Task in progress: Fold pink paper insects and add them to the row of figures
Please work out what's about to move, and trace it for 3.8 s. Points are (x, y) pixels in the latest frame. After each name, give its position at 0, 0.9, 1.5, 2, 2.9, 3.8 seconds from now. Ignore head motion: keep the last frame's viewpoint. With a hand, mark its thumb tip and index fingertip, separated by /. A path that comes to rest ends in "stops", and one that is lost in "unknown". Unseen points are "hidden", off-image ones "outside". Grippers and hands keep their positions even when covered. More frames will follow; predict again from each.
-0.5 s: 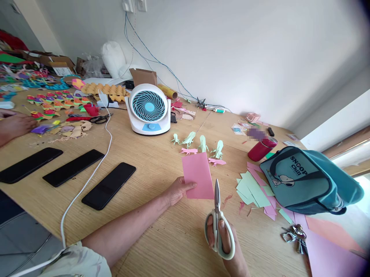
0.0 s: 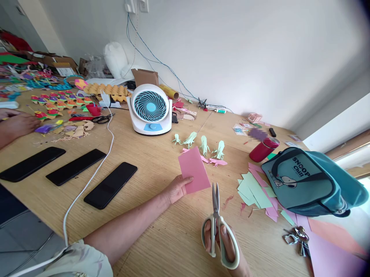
folded pink paper sheet: (194, 170) (192, 169) (192, 169) (192, 169) (196, 174) (200, 180)
left hand: (194, 178)/(197, 173) (193, 176)/(195, 172) (193, 176)/(194, 173) (193, 176)/(194, 172) (196, 182)/(200, 178) (200, 189)/(203, 184)
right hand: (220, 226)/(205, 230) (219, 230)/(203, 235) (218, 230)/(202, 237) (218, 231)/(203, 237) (217, 228)/(202, 234) (219, 224)/(203, 232)

